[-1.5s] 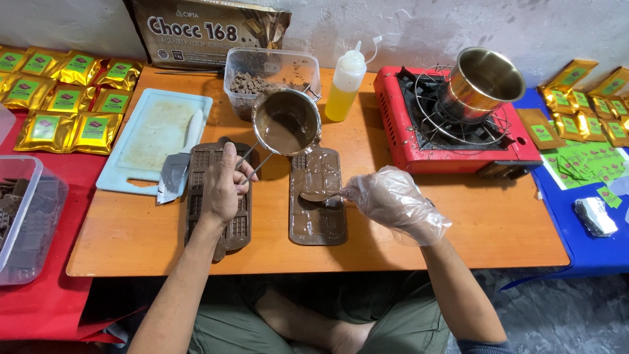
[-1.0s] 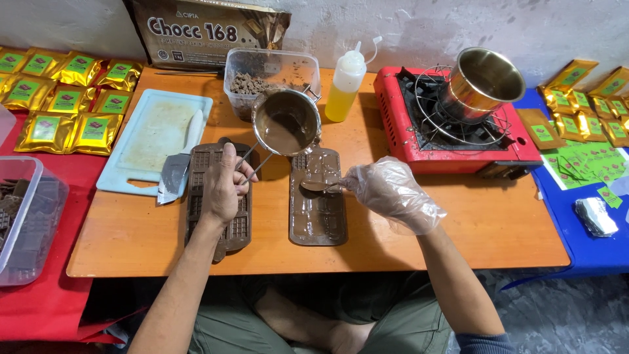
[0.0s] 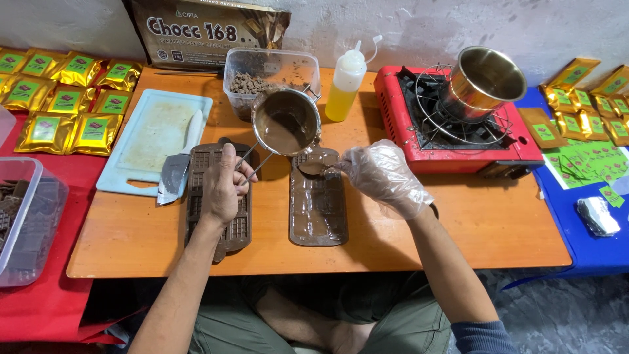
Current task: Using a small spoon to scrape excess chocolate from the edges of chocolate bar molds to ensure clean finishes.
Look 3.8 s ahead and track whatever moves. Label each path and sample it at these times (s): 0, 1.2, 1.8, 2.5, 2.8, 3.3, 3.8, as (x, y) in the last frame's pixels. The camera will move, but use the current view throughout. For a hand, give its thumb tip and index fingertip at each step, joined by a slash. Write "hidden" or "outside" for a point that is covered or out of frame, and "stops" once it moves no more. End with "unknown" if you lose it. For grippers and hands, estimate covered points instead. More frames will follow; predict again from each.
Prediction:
small chocolate-coated metal spoon: (320, 168) (319, 159) (320, 159) (319, 160) (318, 159) (319, 155) (319, 164)
right hand: (338, 167)/(351, 169) (342, 164)/(351, 169) (343, 163)/(353, 171) (340, 164)/(356, 172) (344, 163)/(360, 174) (350, 164)/(363, 173) (352, 176)/(361, 182)

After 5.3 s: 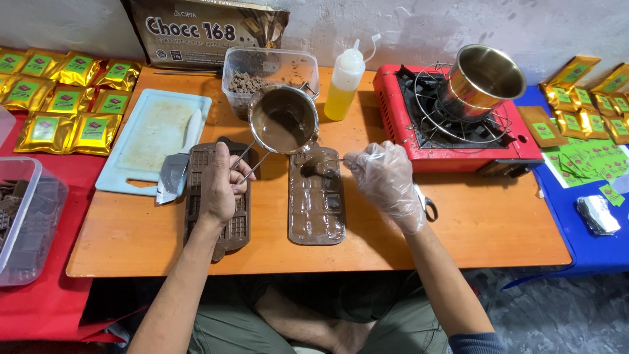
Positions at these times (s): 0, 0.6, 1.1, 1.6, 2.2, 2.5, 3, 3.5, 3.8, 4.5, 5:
small chocolate-coated metal spoon: (323, 162) (320, 160) (318, 161) (317, 160) (316, 162) (320, 158) (320, 159) (339, 153) (344, 150) (340, 148) (339, 152)
right hand: (348, 159)/(361, 168) (338, 157)/(354, 166) (342, 155)/(355, 170) (341, 159)/(352, 170) (342, 162)/(355, 173) (345, 162)/(357, 176) (346, 163)/(356, 175) (357, 163)/(364, 167) (366, 157)/(371, 167) stops

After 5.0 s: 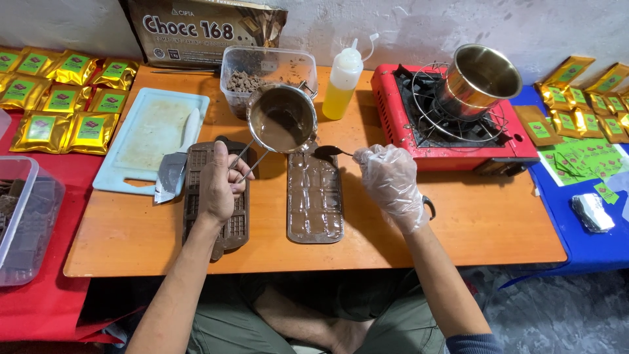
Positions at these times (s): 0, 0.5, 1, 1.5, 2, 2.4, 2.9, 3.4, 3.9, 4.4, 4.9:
small chocolate-coated metal spoon: (338, 151) (337, 157) (337, 162) (337, 165) (338, 167) (338, 172) (340, 179) (341, 185) (341, 191) (343, 201) (343, 211)
right hand: (365, 156)/(370, 168) (367, 162)/(369, 172) (369, 165)/(370, 176) (369, 170)/(371, 180) (369, 171)/(371, 183) (370, 176)/(373, 187) (368, 181)/(373, 192) (368, 187)/(375, 197) (368, 191)/(376, 202) (369, 199)/(375, 214) (368, 209)/(382, 222)

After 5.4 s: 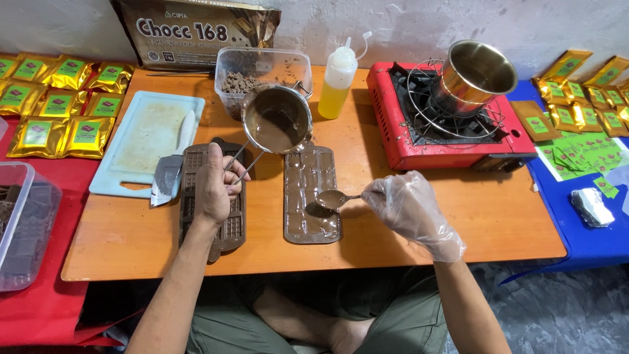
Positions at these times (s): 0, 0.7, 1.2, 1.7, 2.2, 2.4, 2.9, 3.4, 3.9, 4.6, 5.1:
small chocolate-coated metal spoon: (341, 199) (314, 157) (310, 154) stops
left hand: (215, 147)/(249, 180) (213, 146)/(248, 179) (213, 146)/(249, 179) (212, 146)/(248, 179) (212, 147)/(248, 179) (211, 147)/(249, 178) (218, 146)/(249, 179) (225, 147)/(249, 180) (233, 148)/(248, 179) (227, 147)/(248, 179) (222, 146)/(248, 180)
right hand: (366, 198)/(370, 203) (334, 158)/(345, 168) (344, 160)/(348, 173) (345, 158)/(346, 168) (343, 157)/(344, 166) (340, 157)/(344, 167) (339, 156)/(345, 169) (336, 154)/(346, 164) (339, 157)/(346, 163) (339, 158)/(346, 169) (342, 157)/(347, 168)

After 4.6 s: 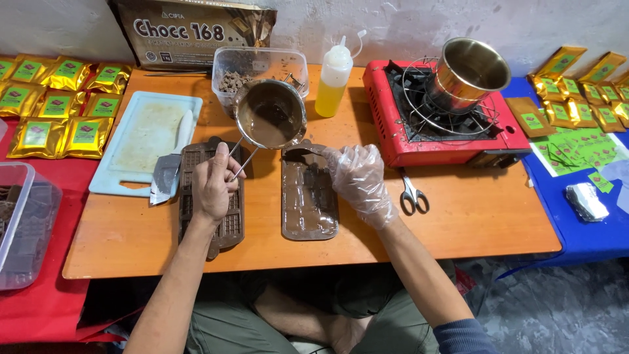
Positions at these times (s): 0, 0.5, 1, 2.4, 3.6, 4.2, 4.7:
small chocolate-coated metal spoon: (307, 151) (307, 148) (307, 149) (311, 151) (337, 234) (332, 222) (332, 211)
right hand: (335, 155)/(342, 165) (338, 154)/(343, 165) (339, 157)/(344, 168) (342, 157)/(347, 171) (353, 226)/(365, 232) (354, 217)/(365, 225) (353, 206)/(358, 211)

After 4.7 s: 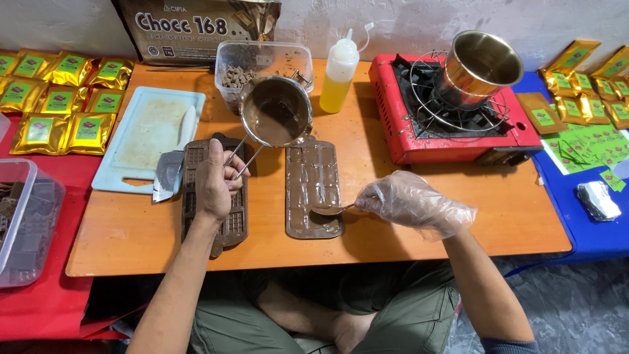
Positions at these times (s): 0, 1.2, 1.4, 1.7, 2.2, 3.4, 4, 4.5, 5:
small chocolate-coated metal spoon: (336, 209) (332, 185) (332, 181) (332, 175) (333, 161) (311, 146) stops
left hand: (216, 142)/(249, 175) (215, 142)/(248, 175) (215, 142)/(248, 175) (215, 142)/(248, 175) (213, 142)/(248, 174) (236, 143)/(249, 174) (233, 143)/(248, 174) (228, 143)/(247, 174) (226, 142)/(248, 175)
right hand: (359, 205)/(363, 210) (351, 186)/(355, 187) (352, 181)/(356, 182) (348, 177)/(353, 179) (350, 165)/(353, 166) (335, 151)/(348, 162) (331, 149)/(347, 160) (335, 151)/(345, 158) (337, 146)/(348, 157)

